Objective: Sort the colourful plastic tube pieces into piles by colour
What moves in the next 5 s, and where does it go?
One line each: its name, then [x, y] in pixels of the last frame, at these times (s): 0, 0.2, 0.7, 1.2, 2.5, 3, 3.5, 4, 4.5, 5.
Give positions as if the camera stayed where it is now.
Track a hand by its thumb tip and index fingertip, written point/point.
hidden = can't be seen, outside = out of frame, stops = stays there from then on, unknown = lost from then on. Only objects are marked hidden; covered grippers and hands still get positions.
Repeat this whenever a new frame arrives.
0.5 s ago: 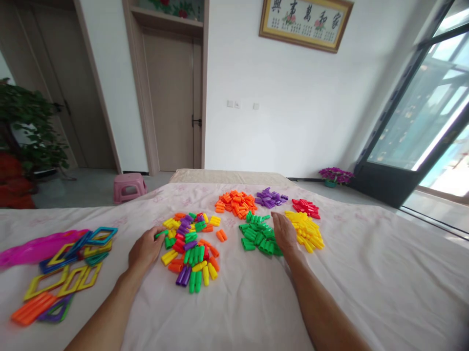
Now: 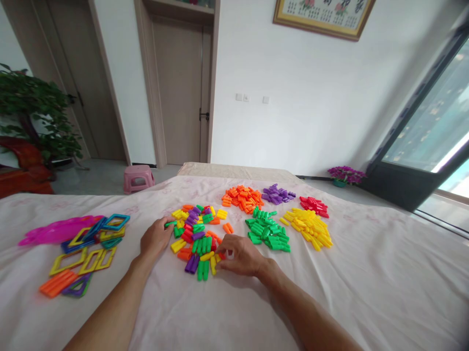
yellow tube piece: [218, 258] [219, 259] [225, 250] [228, 259] stops
yellow tube piece: [213, 265] [213, 262] [216, 249] [256, 211] hidden hidden hidden hidden hidden hidden
yellow double tube piece: [222, 214] [222, 214] [222, 214] [222, 214] [222, 214] [222, 214] [222, 214] [222, 214] [220, 214] [232, 210]
right hand: [216, 265]/[215, 255] [212, 276]/[209, 255] [222, 254]/[214, 244] [255, 220]/[251, 214] [230, 239]/[225, 231] [230, 239]/[225, 235] [230, 239]/[225, 235] [231, 225]/[225, 220] [219, 216]/[217, 209] [235, 212]/[230, 204]

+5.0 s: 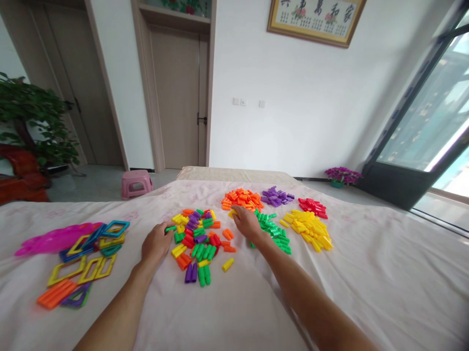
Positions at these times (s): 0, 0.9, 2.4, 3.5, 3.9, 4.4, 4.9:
yellow double tube piece: [232, 214] [294, 213] hidden hidden hidden hidden hidden
yellow tube piece: [203, 263] [203, 263] [211, 252] [225, 239] [224, 239] [229, 231] [278, 207]
right hand: [235, 215]/[230, 208] [291, 210]/[287, 204] [216, 253]/[216, 253] [232, 241]/[226, 237] [229, 243]/[225, 239] [234, 233]/[233, 232] [284, 210]/[283, 208]

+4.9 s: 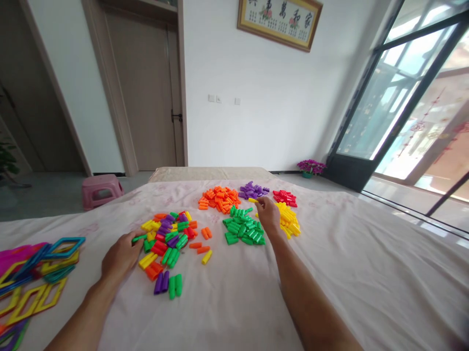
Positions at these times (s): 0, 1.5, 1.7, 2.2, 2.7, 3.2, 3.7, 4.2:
right hand: [258, 203]/[257, 201] [239, 209]/[236, 211] [243, 208]/[241, 209] [248, 206]/[248, 211] [248, 206]/[245, 207] [231, 206]/[228, 206] [239, 211]/[233, 213] [221, 218]/[219, 218]

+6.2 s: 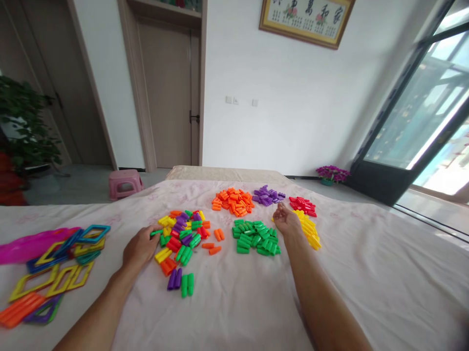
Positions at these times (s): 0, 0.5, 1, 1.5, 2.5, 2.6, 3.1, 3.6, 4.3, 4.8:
orange double tube piece: [219, 234] [219, 232] [228, 216] [242, 198] hidden hidden hidden hidden hidden hidden
orange double tube piece: [206, 224] [206, 224] [206, 224] [206, 224] [217, 218] [222, 215] hidden hidden hidden hidden

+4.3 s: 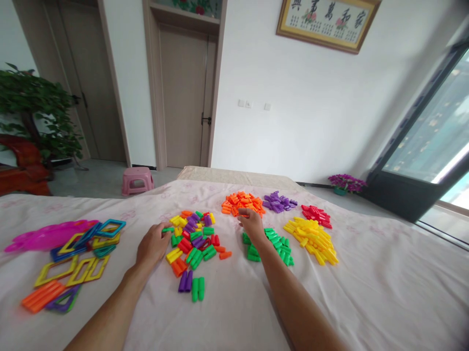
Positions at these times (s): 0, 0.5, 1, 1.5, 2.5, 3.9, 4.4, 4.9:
pair of orange tube pieces: [222, 253] [221, 253] [229, 234] [233, 221] hidden hidden hidden hidden
yellow tube piece: [213, 218] [213, 218] [213, 218] [213, 218] [243, 210] [297, 250] stops
purple double tube piece: [207, 219] [207, 219] [207, 219] [207, 219] [207, 219] [229, 212] [269, 199] hidden

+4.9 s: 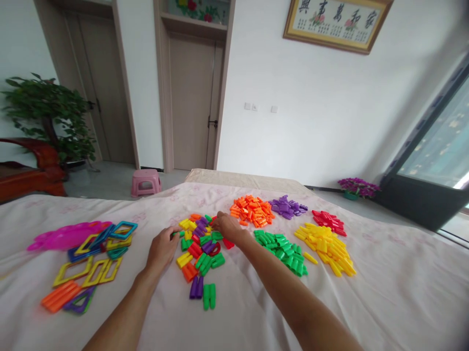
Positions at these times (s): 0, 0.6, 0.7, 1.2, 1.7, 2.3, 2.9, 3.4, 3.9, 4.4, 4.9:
red square frame tile: [215, 223] [213, 224] [208, 230] [161, 230] [163, 233] [166, 231] [169, 230] [162, 230] [154, 229] hidden hidden
red double tube piece: [229, 242] [229, 242] [229, 242] [229, 242] [229, 242] [229, 242] [229, 241] [255, 219] [318, 209] [312, 212] [305, 215]
green tube piece: [179, 234] [179, 234] [179, 234] [179, 234] [179, 234] [179, 234] [178, 234] [166, 231] stops
left hand: [177, 233]/[181, 230] [188, 228]/[189, 224] [194, 229]/[196, 225] [158, 221]/[159, 220] [190, 228]/[192, 227] [178, 222]/[180, 222] [171, 236]/[174, 231] [161, 234]/[160, 233] [156, 236]/[160, 230] [165, 234]/[168, 229] [161, 234]/[165, 230]
right hand: [215, 228]/[213, 228] [220, 218]/[220, 226] [214, 224]/[217, 232] [218, 248]/[217, 245] [217, 251]/[217, 248] [228, 232]/[224, 229] [231, 246]/[227, 237] [254, 226]/[248, 221] [317, 215]/[315, 208] [278, 216]/[273, 211] [216, 233]/[212, 229]

